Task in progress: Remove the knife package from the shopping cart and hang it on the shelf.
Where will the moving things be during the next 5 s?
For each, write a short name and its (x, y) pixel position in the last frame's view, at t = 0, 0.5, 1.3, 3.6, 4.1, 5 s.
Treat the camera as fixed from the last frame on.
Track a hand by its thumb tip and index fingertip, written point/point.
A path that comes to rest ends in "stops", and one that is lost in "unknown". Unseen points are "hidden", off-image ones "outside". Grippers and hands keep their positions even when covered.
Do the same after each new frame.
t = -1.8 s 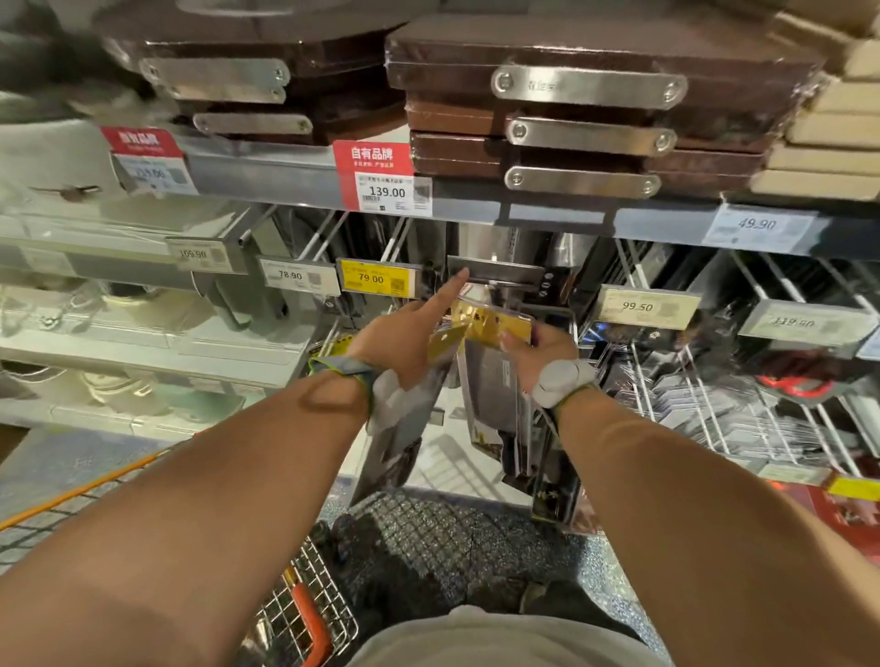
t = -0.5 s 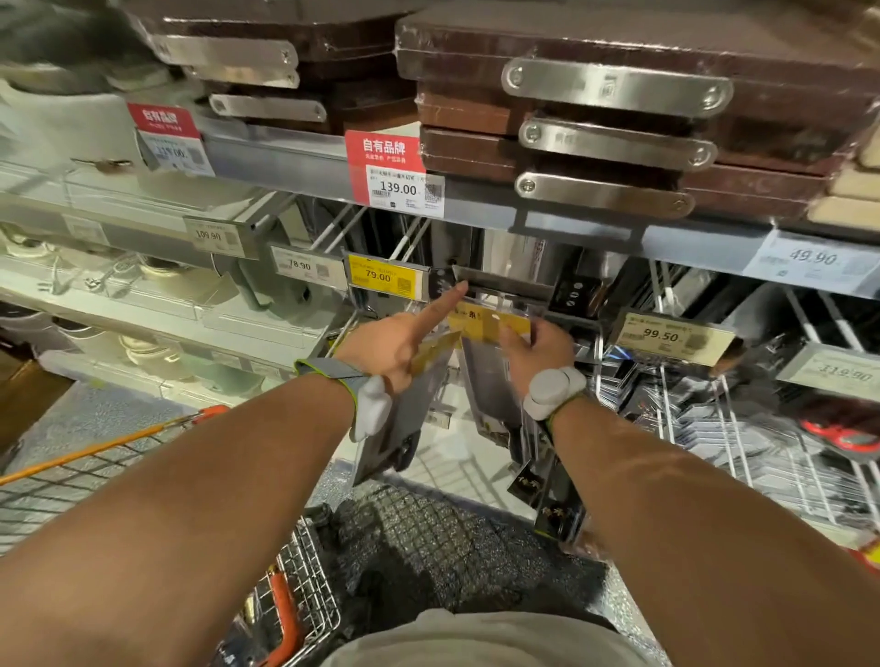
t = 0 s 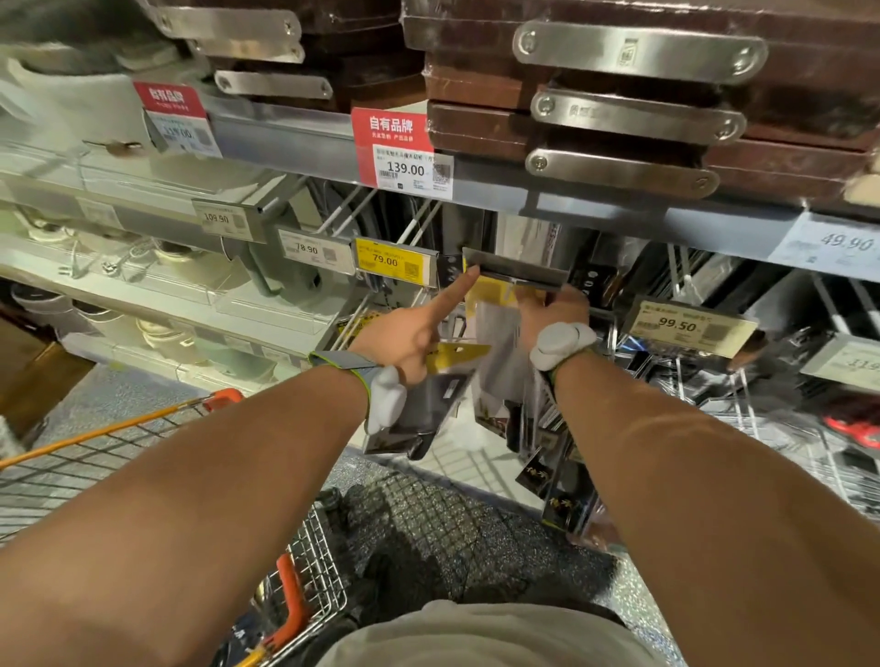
yellow-and-white cleaver package: (498, 352) (514, 321) (512, 294) hidden hidden hidden
yellow-and-white cleaver package: hidden (460, 384) (502, 401) (522, 325) (401, 323) hidden
yellow hinged price tag: hidden (517, 267) (520, 266) (525, 287) (453, 318) hidden
right hand: (524, 284)/(524, 292) (536, 284)/(546, 271) (525, 334)/(517, 348) (554, 303)/(547, 301) (234, 361)/(238, 371) (147, 589)/(181, 561)

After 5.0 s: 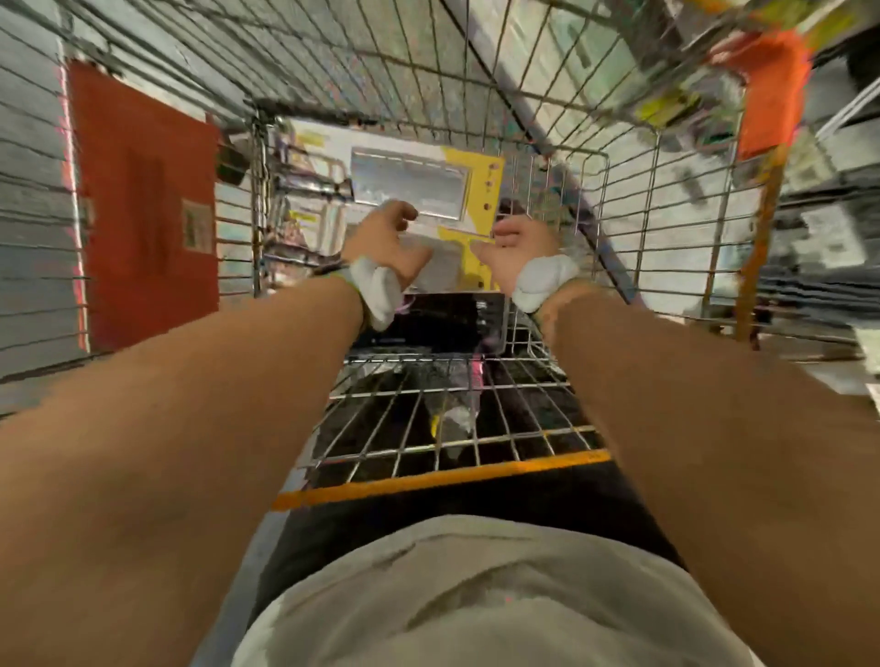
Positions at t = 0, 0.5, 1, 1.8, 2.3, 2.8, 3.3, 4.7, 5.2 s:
yellow-and-white cleaver package: (426, 264) (426, 264) (386, 245) (389, 267) (384, 271) (389, 261) (446, 189) hidden outside
left hand: (428, 247)/(416, 220) (444, 283)/(429, 255) (408, 289)/(412, 253) (400, 314)/(425, 282) (398, 321)/(426, 291) (432, 323)/(420, 259) (461, 202)/(435, 131) unknown
right hand: (468, 250)/(491, 235) (467, 276)/(503, 284) (460, 273)/(484, 292) (468, 294)/(486, 298) (468, 306)/(488, 296) (477, 263)/(492, 262) (483, 165)/(482, 159) unknown

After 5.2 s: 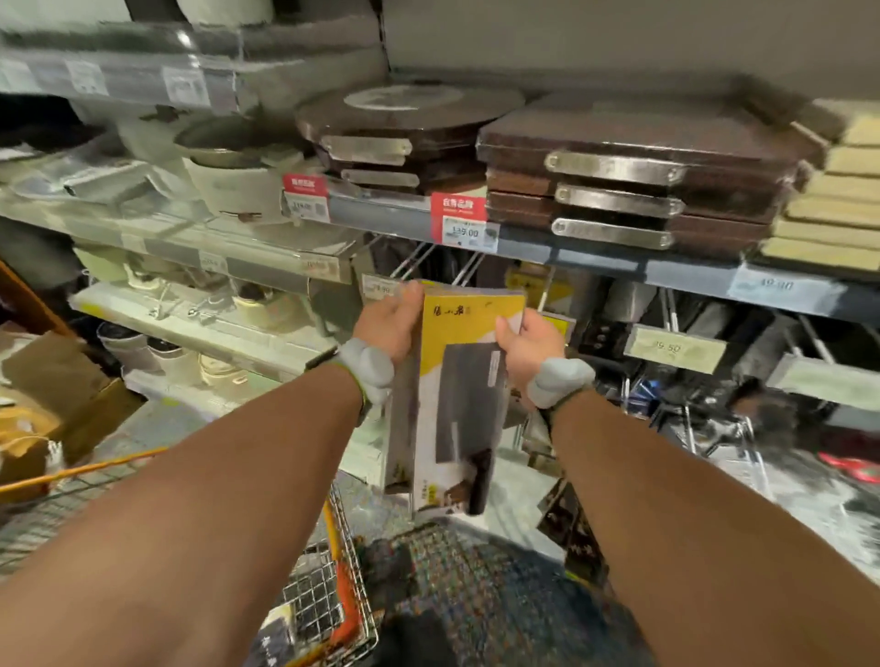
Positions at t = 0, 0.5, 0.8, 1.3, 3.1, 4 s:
yellow-and-white cleaver package: (463, 399) (528, 440) (541, 435) (561, 424) (541, 366) (552, 323)
yellow-and-white cleaver package: (401, 413) (461, 423) (472, 443) (512, 444) (526, 400) (550, 402)
yellow hinged price tag: (553, 325) (553, 325) (553, 325) (535, 322) (536, 303) (531, 303)
left hand: (423, 277)/(428, 317) (464, 346)/(471, 341) (486, 371)/(502, 336) (488, 401)/(514, 323) (484, 371)/(516, 294) (488, 351)/(512, 298)
right hand: (496, 318)/(502, 341) (552, 377)/(551, 394) (563, 377)/(561, 388) (568, 365)/(565, 383) (557, 319)/(559, 312) (550, 355)/(564, 385)

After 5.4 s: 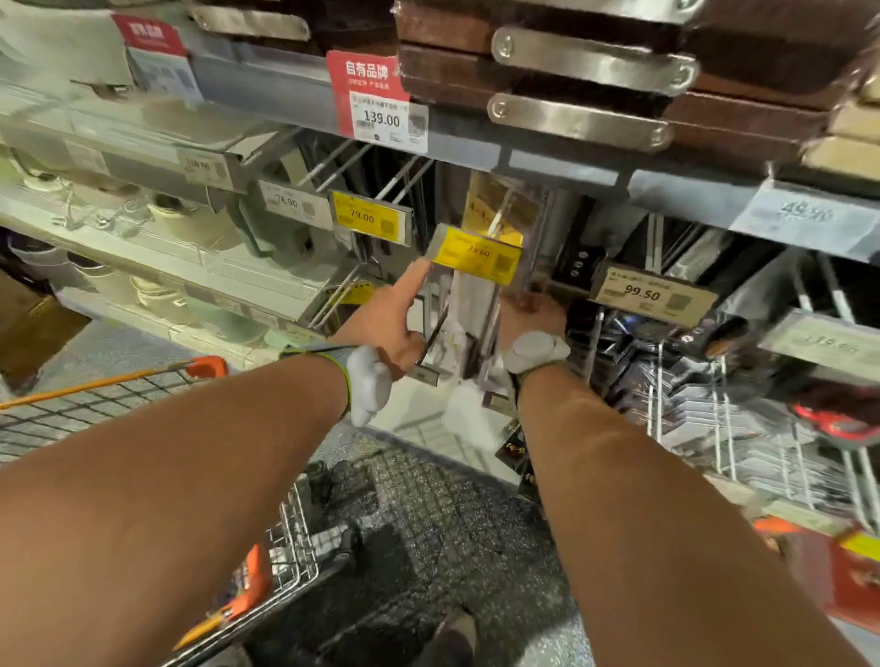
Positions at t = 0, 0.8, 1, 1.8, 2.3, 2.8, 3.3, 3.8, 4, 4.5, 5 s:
yellow-and-white cleaver package: (474, 303) (493, 217) stops
yellow-and-white cleaver package: hidden (143, 583) (143, 583) (143, 583) (156, 581) (135, 585) (32, 512) outside outside (223, 165) (469, 271)
black knife package: (175, 618) (175, 618) (175, 618) (193, 626) (206, 636) (195, 623) (135, 522) (39, 413) (3, 369) (295, 355) (422, 385)
left hand: (414, 331)/(427, 252) outside outside (121, 610)/(136, 564) (144, 632)/(152, 570) (135, 616)/(130, 603) (42, 531)/(41, 527) outside outside (216, 251)/(239, 251) (400, 322)/(399, 321)
right hand: (513, 293)/(520, 299) (32, 415)/(50, 413) (58, 476)/(74, 471) (171, 593)/(239, 539) (194, 577)/(247, 538) (164, 574)/(192, 561) (78, 484)/(133, 472) outside outside (226, 265)/(296, 253) (484, 297)/(469, 317)

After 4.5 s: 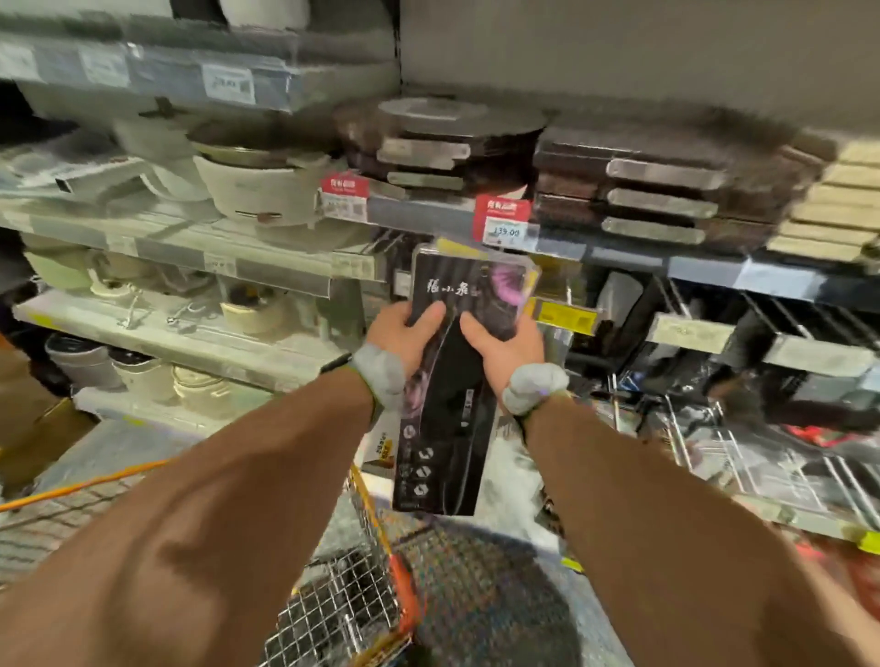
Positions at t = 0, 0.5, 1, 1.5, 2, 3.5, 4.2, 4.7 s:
yellow-and-white cleaver package: (474, 254) (562, 322) (574, 423) (577, 420) (565, 399) (551, 367) (523, 348) (523, 348)
black knife package: (457, 385) (562, 402) (538, 408) (559, 388) (568, 371) (553, 379) (574, 400) (517, 420)
left hand: (439, 307)/(444, 308) (524, 359)/(519, 360) (521, 382)/(530, 379) (536, 383)/(540, 331) (523, 371)/(543, 299) (522, 361)/(542, 294) (536, 363)/(532, 313) (490, 365)/(492, 339)
right hand: (454, 313)/(478, 309) (580, 338)/(566, 355) (606, 364)/(591, 384) (601, 361)/(596, 386) (595, 345)/(591, 370) (584, 317)/(581, 326) (572, 377)/(564, 395) (542, 384)/(544, 413)

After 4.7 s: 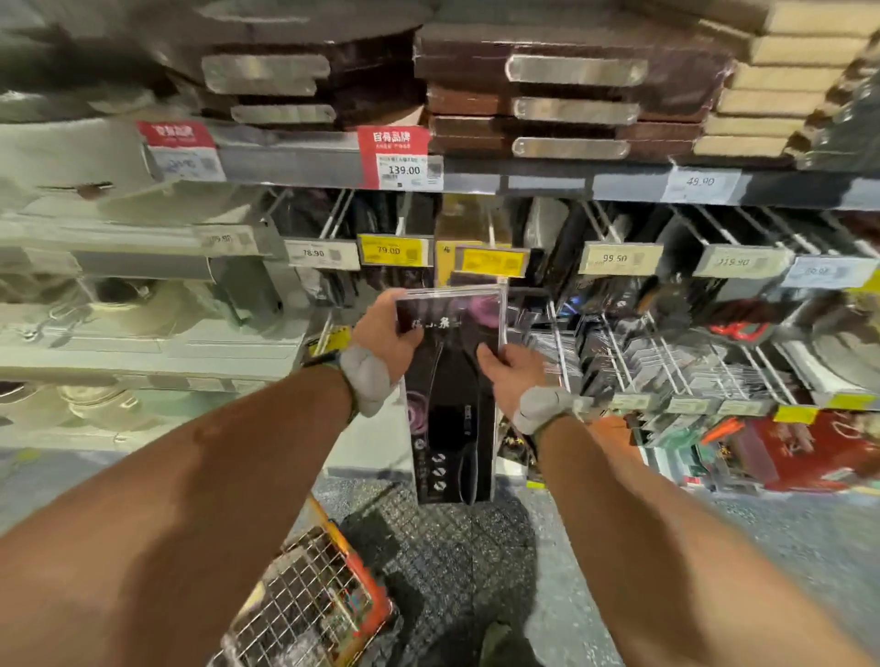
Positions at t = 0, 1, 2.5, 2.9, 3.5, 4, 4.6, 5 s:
black knife package: (452, 396) (295, 365) (267, 322) (267, 320) (283, 298) (276, 292) stops
yellow-and-white cleaver package: hidden (190, 558) (190, 558) (190, 558) (190, 558) (190, 558) (190, 558) (127, 625)
white hinged price tag: (227, 241) (227, 241) (224, 217) (224, 218) (221, 234) stops
left hand: (416, 332)/(414, 301) (241, 310)/(224, 277) (217, 282)/(183, 221) (228, 294)/(184, 219) (199, 310)/(186, 236) (163, 390)/(157, 341) (127, 607)/(130, 582) (188, 640)/(183, 611)
right hand: (477, 342)/(483, 373) (315, 319)/(320, 336) (281, 286)/(287, 306) (279, 272)/(282, 287) (296, 272)/(309, 285) (186, 358)/(207, 349) (175, 583)/(179, 570) (213, 588)/(226, 572)

